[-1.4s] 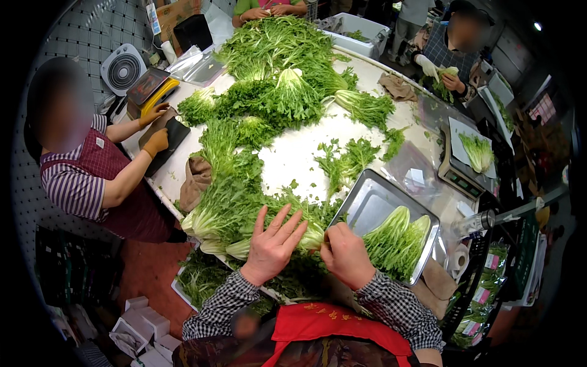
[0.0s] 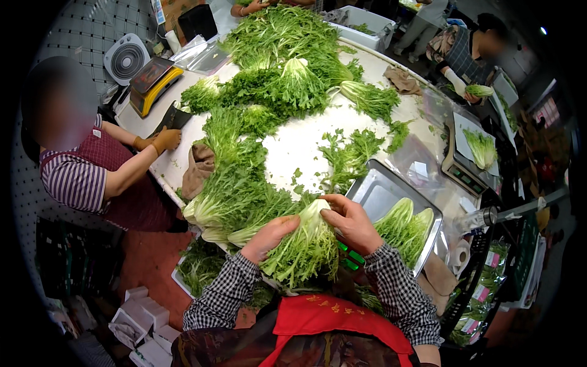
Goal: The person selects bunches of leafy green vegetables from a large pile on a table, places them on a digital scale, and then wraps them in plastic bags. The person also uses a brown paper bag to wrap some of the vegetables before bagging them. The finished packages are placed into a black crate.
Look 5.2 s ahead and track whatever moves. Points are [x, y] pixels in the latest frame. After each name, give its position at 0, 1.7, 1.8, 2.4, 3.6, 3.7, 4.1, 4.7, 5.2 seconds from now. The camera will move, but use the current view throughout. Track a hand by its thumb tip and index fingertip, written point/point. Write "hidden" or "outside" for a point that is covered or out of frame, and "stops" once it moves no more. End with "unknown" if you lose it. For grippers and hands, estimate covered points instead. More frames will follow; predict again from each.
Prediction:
bunch of frilly green lettuce: [303, 243] [388, 229] [389, 231] [384, 226] [390, 229] [391, 230] [391, 232] [389, 230] [380, 231]
left hand: [299, 219]/[307, 220] [403, 219]/[384, 203] [404, 219]/[385, 204] [396, 200]/[379, 198] [406, 217]/[391, 198] [407, 222]/[397, 199] [403, 228]/[403, 204] [400, 209]/[400, 206] [387, 204]/[390, 206]
right hand: [323, 211]/[321, 199] [418, 210]/[418, 211] [417, 211]/[418, 210] [413, 217]/[413, 211] [410, 222]/[421, 212] [408, 228]/[418, 215] [408, 231]/[419, 214] [412, 213]/[411, 202] [409, 203]/[402, 198]

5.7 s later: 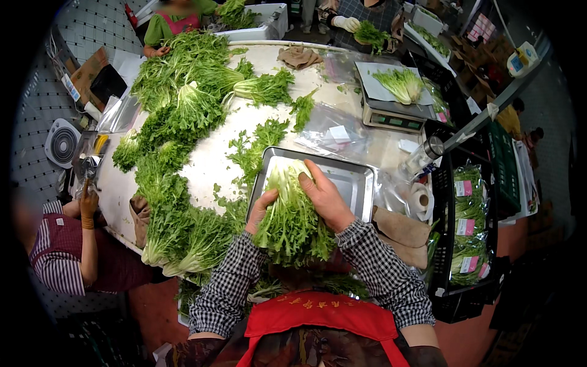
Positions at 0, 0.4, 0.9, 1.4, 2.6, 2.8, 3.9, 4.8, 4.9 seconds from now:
bunch of frilly green lettuce: [293, 214] [290, 211] [237, 203] [234, 206] [255, 204] [250, 200] [277, 216] [297, 248] [303, 251]
left hand: [275, 191]/[290, 183] [270, 195]/[288, 184] [214, 199]/[230, 177] [206, 196]/[222, 176] [226, 190]/[244, 176] [219, 186]/[238, 171] [303, 248]/[305, 236] [322, 276]/[329, 261] [329, 282]/[339, 267]
right hand: [301, 175]/[308, 163] [294, 175]/[300, 159] [312, 212]/[307, 209] [270, 224]/[272, 220] [283, 258]/[282, 257] [276, 284]/[287, 276] [342, 210]/[315, 209] [344, 223]/[342, 226] [335, 220]/[335, 215]

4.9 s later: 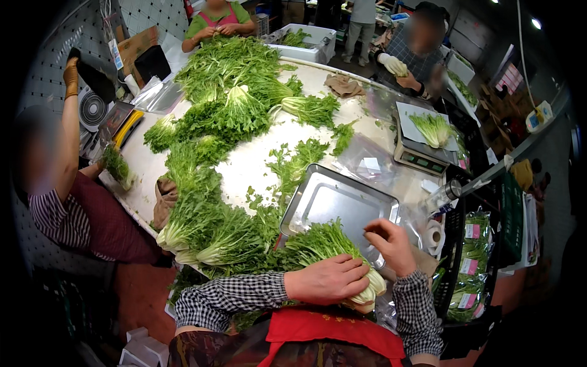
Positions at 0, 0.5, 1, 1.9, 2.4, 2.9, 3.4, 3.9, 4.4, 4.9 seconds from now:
bunch of frilly green lettuce: [334, 260] [329, 285] [324, 294] [297, 271] [286, 266] [229, 260] [280, 246] [349, 223] [348, 222] [356, 216]
brown paper wrapping sheet: [422, 266] [422, 266] [422, 266] [403, 262] [462, 250] [353, 203] [347, 222] [333, 218] stops
left hand: [352, 291]/[364, 278] [341, 310]/[357, 295] [330, 322]/[354, 306] [300, 281]/[306, 246] [277, 266]/[278, 232] [196, 254]/[203, 225] [256, 223]/[283, 206] [358, 198]/[355, 203] [362, 200]/[346, 184] [353, 227]/[349, 204]
right hand: [365, 237]/[365, 233] [302, 246]/[301, 240] [281, 251]/[268, 224] [409, 260]/[410, 257] [478, 225]/[474, 212] [426, 164]/[422, 168] [399, 236]/[395, 231] [392, 243]/[387, 241] [364, 223]/[378, 207] [364, 228]/[378, 210]

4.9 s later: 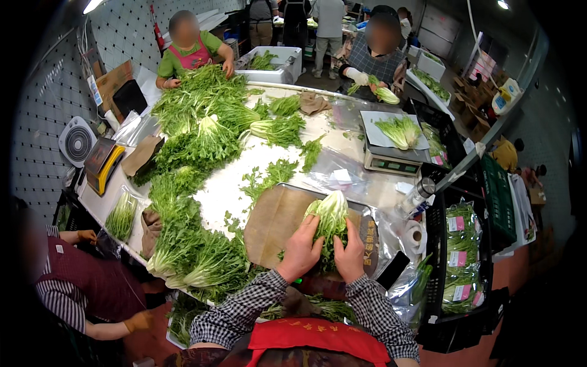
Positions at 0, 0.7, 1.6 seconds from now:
bunch of frilly green lettuce: [327, 228] [320, 237] [314, 235]
brown paper wrapping sheet: [307, 231] [307, 232] [319, 238]
left hand: [323, 239]/[317, 217] [264, 210]/[257, 211] [302, 211]/[311, 199]
right hand: [335, 238]/[347, 219] [362, 233]/[372, 221] [327, 241]/[331, 236]

